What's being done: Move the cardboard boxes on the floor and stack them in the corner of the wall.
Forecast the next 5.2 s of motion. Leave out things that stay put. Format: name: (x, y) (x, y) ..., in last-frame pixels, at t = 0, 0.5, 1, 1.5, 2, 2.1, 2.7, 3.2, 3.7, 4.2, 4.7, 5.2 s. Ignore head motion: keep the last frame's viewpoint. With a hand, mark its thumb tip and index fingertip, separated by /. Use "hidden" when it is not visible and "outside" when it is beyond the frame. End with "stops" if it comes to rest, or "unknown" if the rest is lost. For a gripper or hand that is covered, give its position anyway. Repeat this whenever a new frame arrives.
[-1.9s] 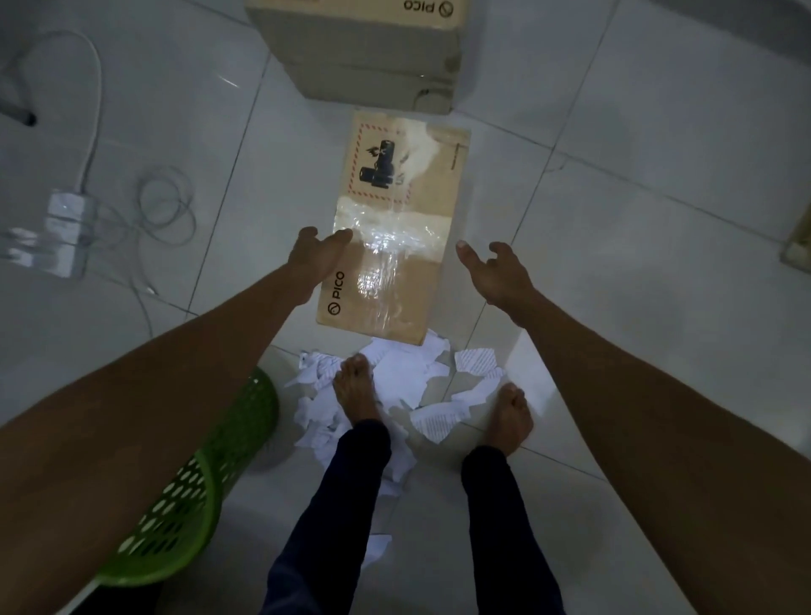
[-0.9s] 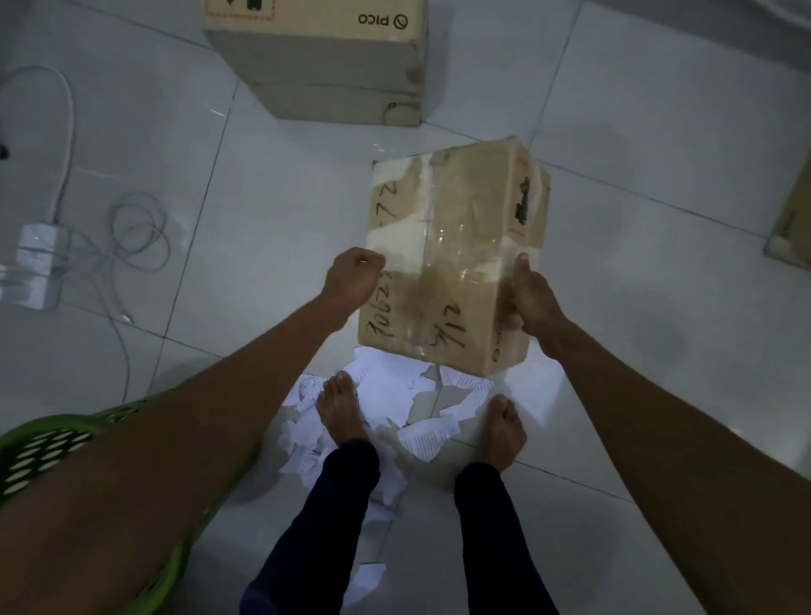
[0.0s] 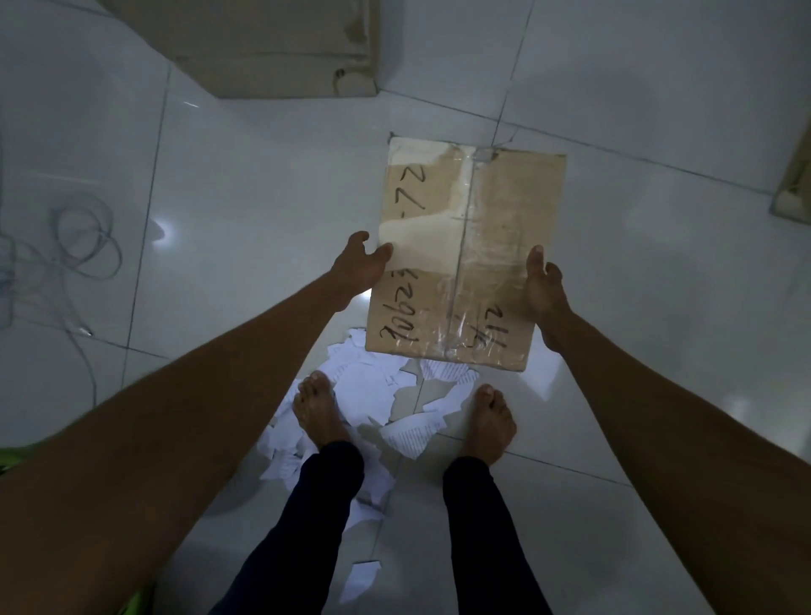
cardboard box with handwritten numbers: (464, 254) (474, 261) (642, 222) hidden hidden hidden hidden hidden hidden hidden hidden hidden
left hand: (391, 245)/(366, 237) (356, 310)/(362, 341) (461, 248)/(480, 224) unknown
right hand: (539, 247)/(549, 264) (534, 258)/(553, 272) (781, 199)/(756, 251) unknown

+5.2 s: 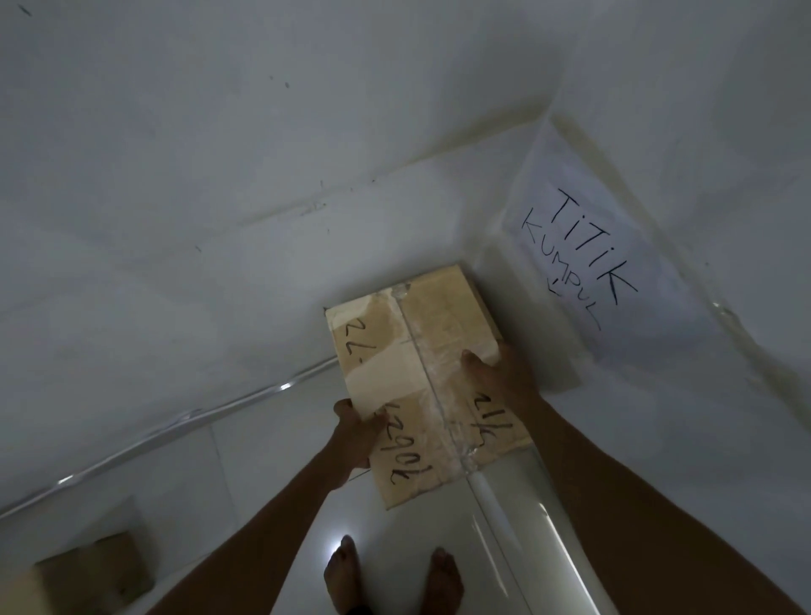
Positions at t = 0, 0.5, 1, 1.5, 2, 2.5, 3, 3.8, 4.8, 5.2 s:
cardboard box with handwritten numbers: (427, 380) (427, 376) (423, 379) (435, 370) (455, 351) (463, 337) (465, 331) (460, 318) stops
left hand: (386, 409)/(362, 405) (389, 401)/(366, 395) (383, 376)/(356, 363) (392, 370)/(368, 355) (415, 352)/(392, 337) (427, 343)/(401, 329) (412, 346)/(382, 335) (233, 519)/(224, 489) outside outside
right hand: (461, 348)/(486, 353) (456, 350)/(481, 342) (510, 396)/(530, 441) (524, 382)/(505, 410) (543, 361)/(530, 395) (553, 338)/(532, 373) (534, 355)/(545, 387) (401, 428)/(437, 446) outside outside

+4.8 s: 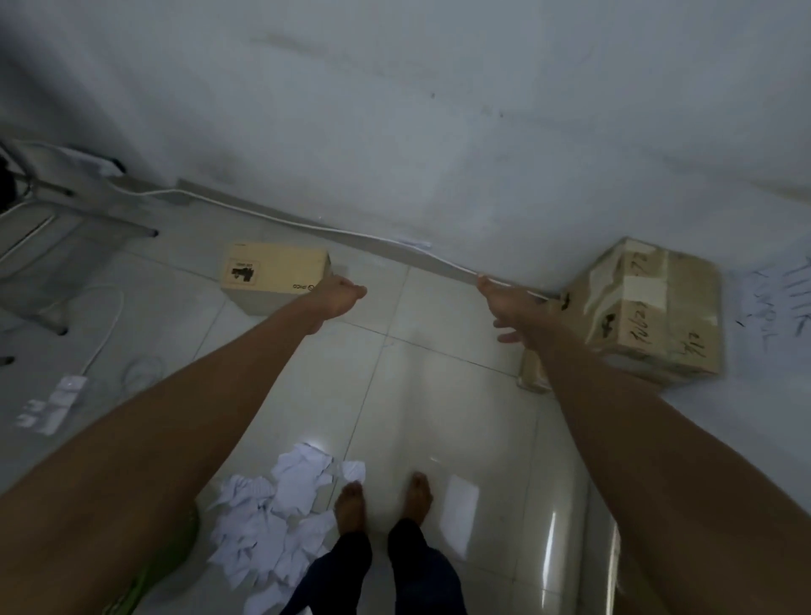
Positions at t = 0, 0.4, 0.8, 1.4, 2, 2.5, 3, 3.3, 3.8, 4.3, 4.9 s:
PICO cardboard box with peeled top: (274, 275) (274, 275) (274, 275) (274, 275) (276, 279) (272, 320) (267, 353) (268, 356) (308, 338) (318, 332) (338, 308)
left hand: (366, 288)/(355, 292) (292, 279)/(285, 281) (259, 271)/(254, 268) (244, 254)/(244, 253) (257, 274)/(233, 275) (239, 299)/(231, 320) (277, 412)/(279, 410) (233, 388)/(222, 397) (247, 327)/(259, 326) (289, 400)/(290, 398) (269, 269)/(286, 289)
right hand: (478, 270)/(494, 291) (409, 255)/(434, 271) (367, 234)/(393, 249) (325, 221)/(350, 229) (298, 255)/(319, 248) (298, 283)/(312, 287) (292, 297)/(305, 290) (281, 300)/(294, 293) (325, 294)/(332, 306) (339, 296)/(340, 307) (368, 259)/(367, 283)

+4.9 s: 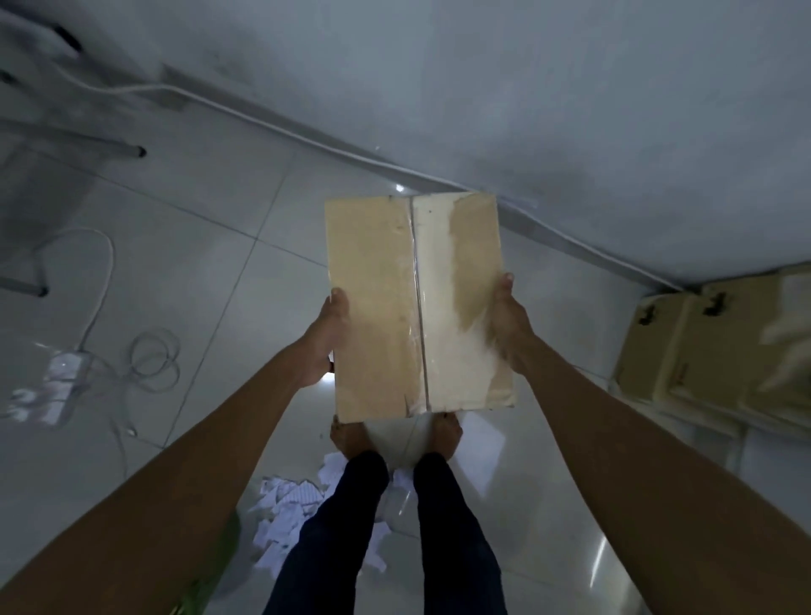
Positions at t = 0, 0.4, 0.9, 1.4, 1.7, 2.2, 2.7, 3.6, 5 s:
PICO cardboard box with peeled top: (418, 307) (498, 352) (791, 470) outside outside outside outside outside outside
left hand: (339, 279)/(357, 298) (380, 292)/(373, 302) (615, 355)/(547, 329) outside/(797, 401) outside outside outside outside outside
right hand: (508, 273)/(486, 299) (636, 305)/(570, 345) outside outside outside outside outside outside outside

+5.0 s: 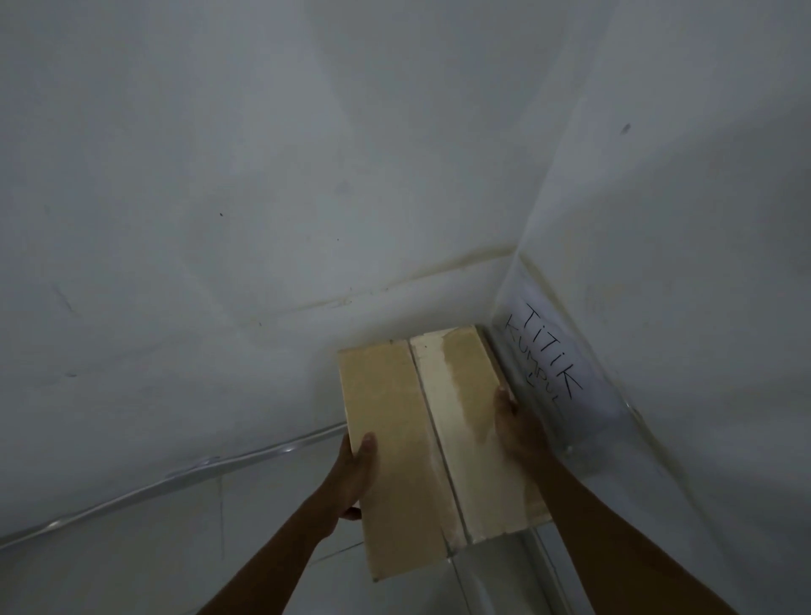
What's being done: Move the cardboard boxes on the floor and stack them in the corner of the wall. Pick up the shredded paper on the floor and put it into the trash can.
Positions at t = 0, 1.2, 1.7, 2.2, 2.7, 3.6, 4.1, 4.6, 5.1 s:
PICO cardboard box with peeled top: (437, 448) (454, 426) (468, 395) (488, 386) (483, 383) (480, 347) (480, 347) (480, 347) hidden
left hand: (371, 427)/(361, 424) (385, 414)/(375, 417) (405, 384)/(387, 389) (419, 382)/(396, 383) (395, 395)/(381, 408) outside outside outside outside
right hand: (502, 384)/(489, 417) (534, 449)/(541, 489) (542, 399)/(549, 443) (551, 412)/(559, 442) (549, 411)/(578, 450) (289, 571)/(327, 507) outside outside outside

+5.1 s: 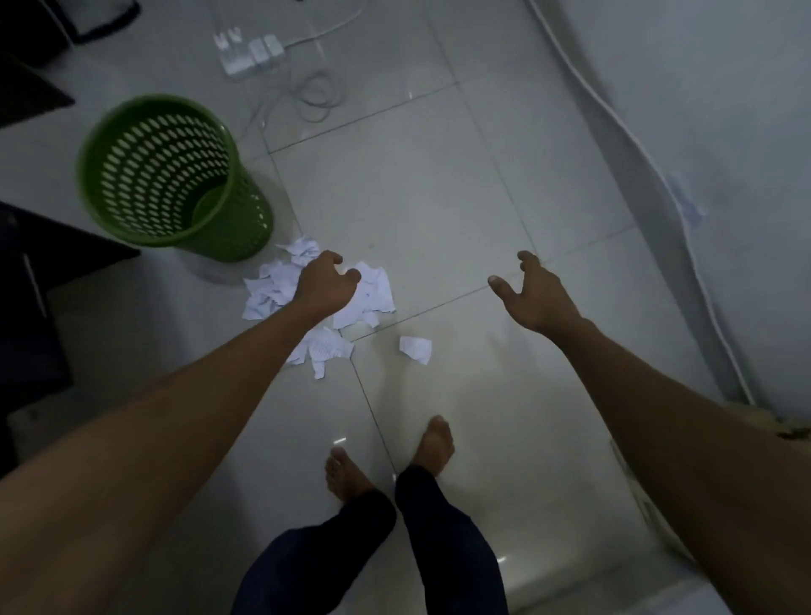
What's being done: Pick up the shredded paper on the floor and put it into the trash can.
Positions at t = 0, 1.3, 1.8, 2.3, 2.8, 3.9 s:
left hand: (356, 269)/(339, 257) (267, 322)/(250, 321) (262, 321)/(251, 323) (263, 327)/(250, 328) (284, 330)/(254, 333) (287, 326)/(276, 329)
right hand: (491, 277)/(523, 254) (313, 303)/(326, 266) (303, 300)/(320, 275) (298, 291)/(307, 256) (286, 292)/(292, 247) (307, 296)/(302, 277)

